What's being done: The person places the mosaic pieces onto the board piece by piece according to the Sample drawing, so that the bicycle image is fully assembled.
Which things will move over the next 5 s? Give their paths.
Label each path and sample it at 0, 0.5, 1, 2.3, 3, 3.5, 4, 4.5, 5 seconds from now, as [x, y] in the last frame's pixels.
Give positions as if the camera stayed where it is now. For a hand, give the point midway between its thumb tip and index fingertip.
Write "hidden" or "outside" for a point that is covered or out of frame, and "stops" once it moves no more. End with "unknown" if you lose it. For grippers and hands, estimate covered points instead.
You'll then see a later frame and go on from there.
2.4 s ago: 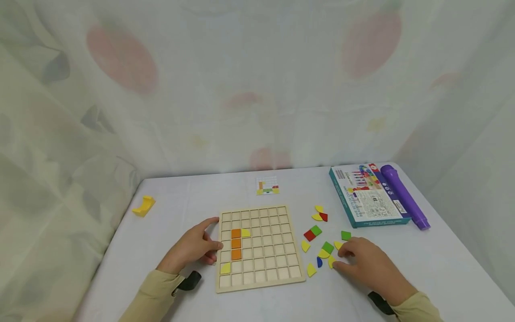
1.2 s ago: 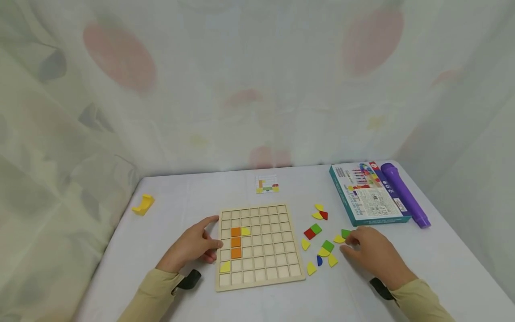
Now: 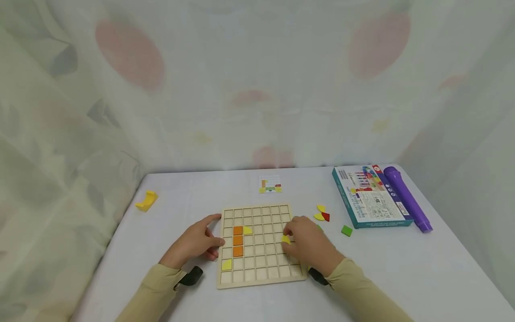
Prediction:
yellow quarter-circle tile: [286, 239] [239, 261] stops
yellow quarter-circle tile: [307, 244] [307, 244] [307, 244] [307, 244] [307, 243] [307, 243] [292, 242] [235, 265] [225, 275]
right hand: [279, 243] [232, 265] [230, 267] [264, 259] [300, 248] [302, 248] [286, 246] [229, 267] [219, 280]

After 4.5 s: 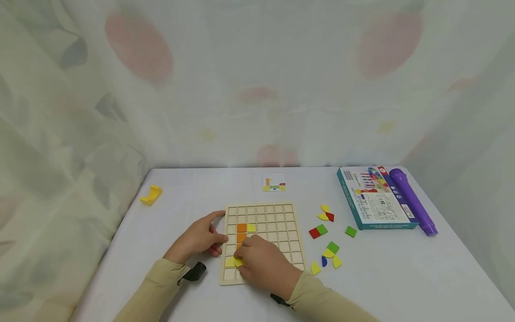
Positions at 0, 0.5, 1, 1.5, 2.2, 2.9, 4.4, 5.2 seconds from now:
yellow quarter-circle tile: [238, 262] [228, 272] stops
right hand: [233, 264] [222, 276] [224, 276] [224, 275] [224, 275] [225, 274] [322, 254] [315, 251]

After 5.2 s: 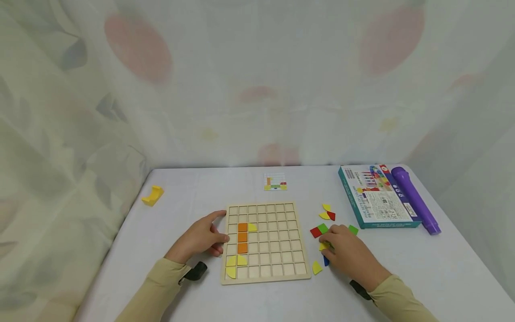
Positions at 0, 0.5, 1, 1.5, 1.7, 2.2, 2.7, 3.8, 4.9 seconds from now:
yellow quarter-circle tile: [323, 247] [319, 246] [280, 253] [244, 269] stops
right hand: [316, 250] [313, 250] [273, 254] [238, 272] [235, 275] [234, 276] [236, 272] [238, 271] [329, 249]

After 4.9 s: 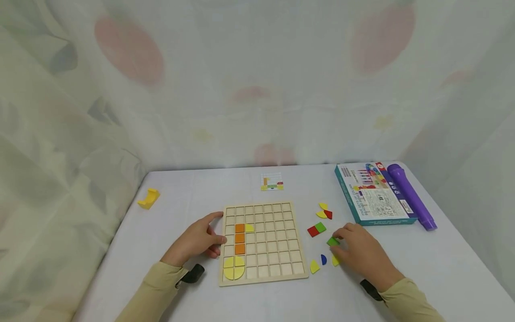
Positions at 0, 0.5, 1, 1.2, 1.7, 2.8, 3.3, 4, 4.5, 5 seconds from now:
green square tile: [332, 242] [333, 241] [306, 239] [285, 242] [252, 256] [251, 259] stops
right hand: [327, 248] [328, 246] [301, 243] [279, 246] [247, 258] [246, 262] [246, 262] [246, 262] [290, 240] [339, 233]

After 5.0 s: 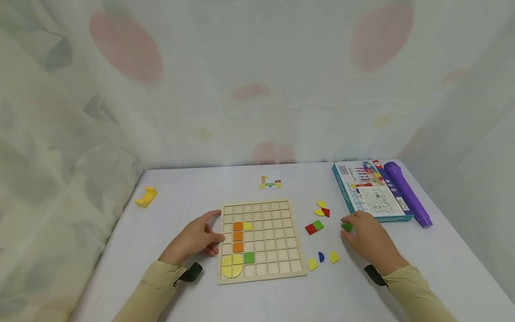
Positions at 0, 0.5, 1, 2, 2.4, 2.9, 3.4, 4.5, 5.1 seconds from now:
green square tile: [347, 226] [346, 228] [342, 228] [326, 228] [286, 234] [264, 253] [261, 256] stops
right hand: [336, 231] [339, 233] [339, 234] [322, 231] [281, 237] [259, 254] [255, 258] [254, 259] [266, 245]

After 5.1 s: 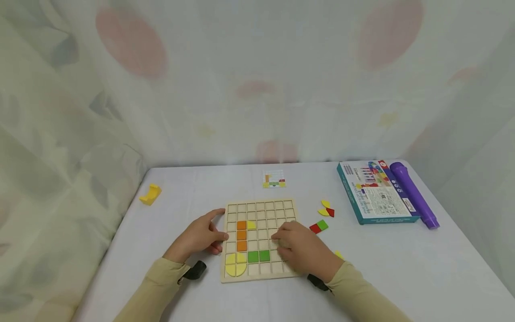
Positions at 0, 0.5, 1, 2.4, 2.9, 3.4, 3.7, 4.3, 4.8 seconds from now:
green square tile: [323, 224] [323, 224] [323, 227] [291, 244] [276, 253] stops
right hand: [270, 245] [312, 231] [317, 231] [285, 247] [271, 256] stops

